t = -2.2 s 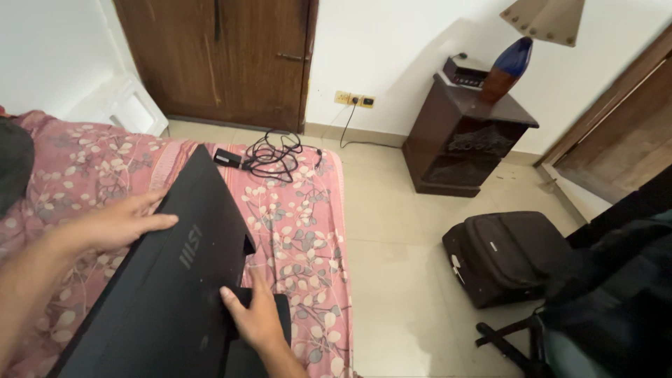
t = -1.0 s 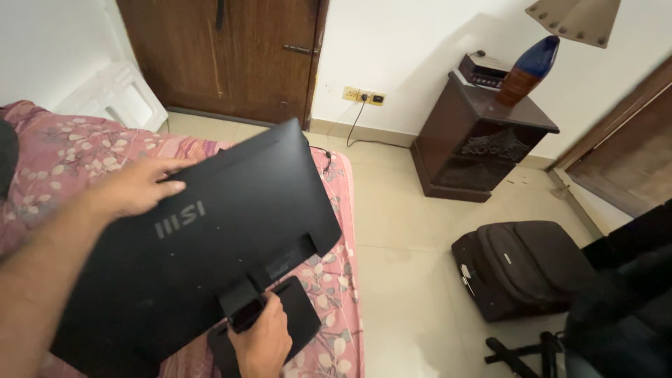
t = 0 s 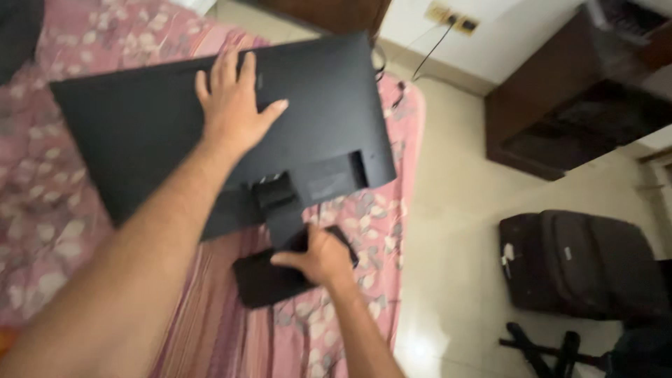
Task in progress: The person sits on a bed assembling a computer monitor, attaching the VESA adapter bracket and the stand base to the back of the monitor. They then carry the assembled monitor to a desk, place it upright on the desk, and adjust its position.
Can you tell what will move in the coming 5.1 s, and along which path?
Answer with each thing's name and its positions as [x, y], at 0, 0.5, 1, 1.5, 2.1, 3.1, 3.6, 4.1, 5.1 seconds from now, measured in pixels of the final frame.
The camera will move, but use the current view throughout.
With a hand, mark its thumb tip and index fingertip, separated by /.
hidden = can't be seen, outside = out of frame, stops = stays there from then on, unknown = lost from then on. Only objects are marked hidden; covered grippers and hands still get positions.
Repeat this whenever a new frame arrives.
black MSI monitor with stand: [236, 142] [239, 145] [235, 142] [238, 150] [238, 150] [238, 141] [240, 146] [240, 146] outside
left hand: [282, 106]/[246, 53] [294, 251]/[267, 233] [286, 240]/[253, 220] [260, 295]/[178, 234] [246, 270]/[199, 221] [237, 138]/[216, 125] [241, 105]/[221, 102] [238, 91]/[212, 95] outside
right hand: [274, 259]/[308, 238] [274, 233]/[302, 207] [266, 208]/[301, 191] [307, 268]/[373, 213] [289, 278]/[349, 209] [248, 200]/[292, 165] [247, 198]/[292, 162] [248, 197]/[283, 164] outside

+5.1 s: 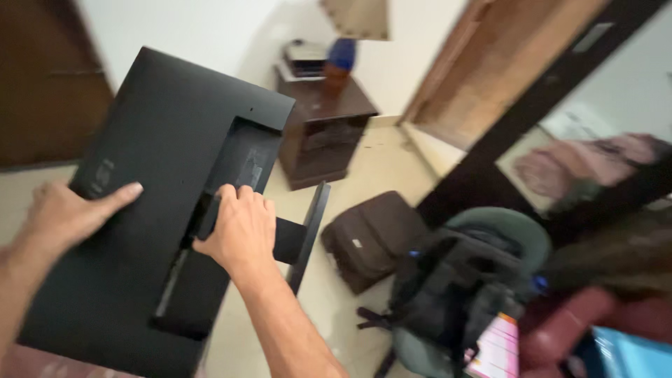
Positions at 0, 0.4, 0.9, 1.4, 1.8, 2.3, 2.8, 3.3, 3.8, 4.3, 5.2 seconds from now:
black MSI monitor with stand: [158, 215] [317, 195] [436, 200] [637, 266] outside outside outside outside outside outside outside
left hand: [137, 197]/[75, 204] [295, 193]/[258, 184] [380, 226]/[330, 204] [525, 259]/[470, 216] outside/[636, 333] outside outside outside outside outside outside
right hand: [198, 241]/[222, 200] [344, 228]/[365, 180] [480, 274]/[513, 227] [665, 357]/outside outside outside outside outside outside outside outside

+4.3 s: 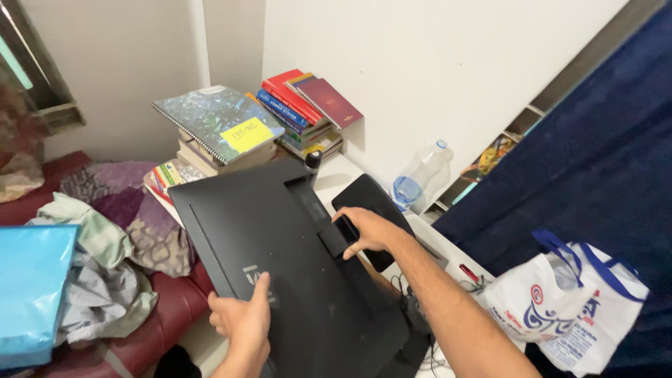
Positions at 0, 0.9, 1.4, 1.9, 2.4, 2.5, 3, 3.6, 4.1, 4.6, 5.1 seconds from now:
black MSI monitor with stand: [289, 268] [302, 252] [322, 236] [342, 215] [349, 186] [354, 184] [375, 189] [379, 180] [383, 175] stops
left hand: [266, 278]/[206, 299] [278, 273]/[248, 275] [300, 238]/[273, 232] [339, 207]/[317, 194] [352, 182]/[345, 160] [355, 182]/[353, 158] [375, 168]/[372, 154] [388, 162]/[381, 152] [398, 159]/[388, 152] [398, 161]/[384, 155] [405, 155]/[387, 150]
right hand: [346, 259]/[335, 220] [358, 245]/[345, 217] [342, 221]/[332, 179] [333, 201]/[341, 181] [356, 213]/[365, 182] [360, 210]/[367, 180] [387, 193]/[397, 190] [401, 185]/[410, 178] [413, 182]/[418, 175] [416, 177]/[424, 181] [421, 164]/[430, 180]

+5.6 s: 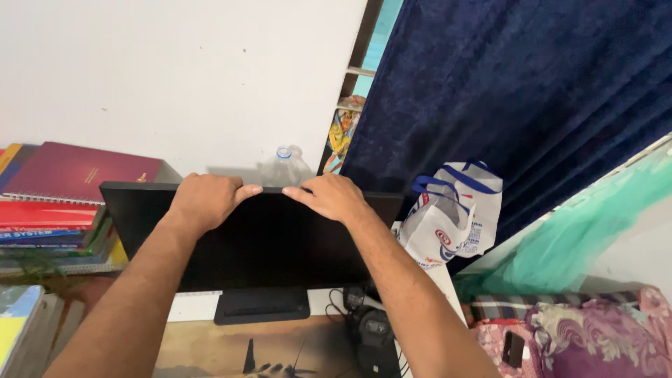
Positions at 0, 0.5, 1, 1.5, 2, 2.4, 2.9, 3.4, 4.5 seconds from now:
left hand: [258, 189]/[232, 198] [218, 196]/[189, 170] [244, 225]/[218, 184] [181, 197]/[124, 166] [154, 185]/[111, 169] [166, 175]/[115, 170] [259, 222]/[226, 183] [245, 221]/[227, 177] [256, 263]/[230, 215]
right hand: [287, 193]/[311, 202] [288, 197]/[309, 199] [275, 209]/[288, 174] [350, 213]/[397, 192] [336, 212]/[387, 176] [333, 207]/[384, 170] [314, 206]/[367, 170] [267, 244]/[276, 180] [283, 258]/[295, 201]

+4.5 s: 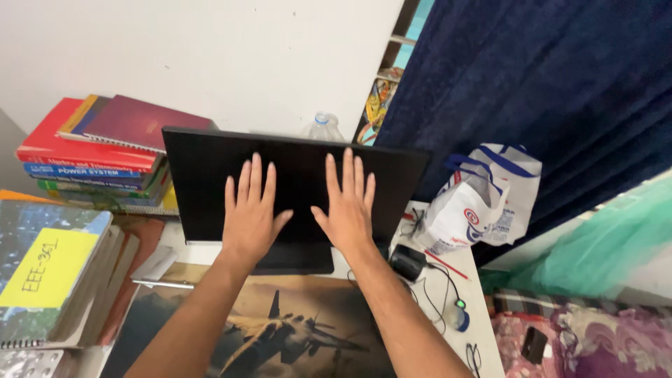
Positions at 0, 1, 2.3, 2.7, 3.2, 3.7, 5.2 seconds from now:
left hand: [289, 214]/[270, 165] [187, 221]/[206, 232] [301, 234]/[281, 193] [352, 283]/[328, 246] outside/[511, 374] outside unknown
right hand: [314, 211]/[331, 157] [379, 222]/[431, 200] [308, 246]/[336, 196] [358, 293]/[395, 260] outside outside unknown

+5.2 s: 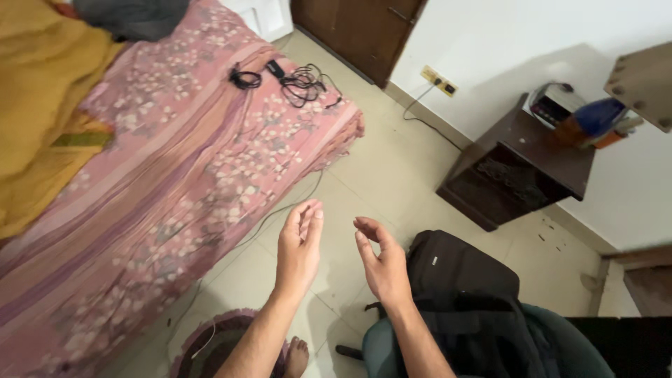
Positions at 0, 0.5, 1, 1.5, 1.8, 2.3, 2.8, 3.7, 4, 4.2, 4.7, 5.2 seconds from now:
left hand: [317, 213]/[317, 201] [391, 163]/[391, 158] [453, 143]/[452, 142] [522, 150]/[518, 151] [551, 164]/[547, 168] [557, 190]/[552, 195] [531, 207]/[525, 212] [448, 240]/[456, 246] [448, 239]/[446, 238] [444, 238]/[442, 238] [440, 239]/[429, 236] [432, 234]/[428, 232]
right hand: [359, 235]/[360, 221] [408, 194]/[413, 184] [457, 163]/[467, 160] [503, 185]/[512, 188] [515, 207]/[522, 215] [495, 231]/[496, 239] [477, 234]/[474, 242] [430, 227]/[428, 230] [431, 229]/[426, 230] [432, 233]/[427, 230] [421, 255]/[411, 256] [416, 261]/[404, 271]

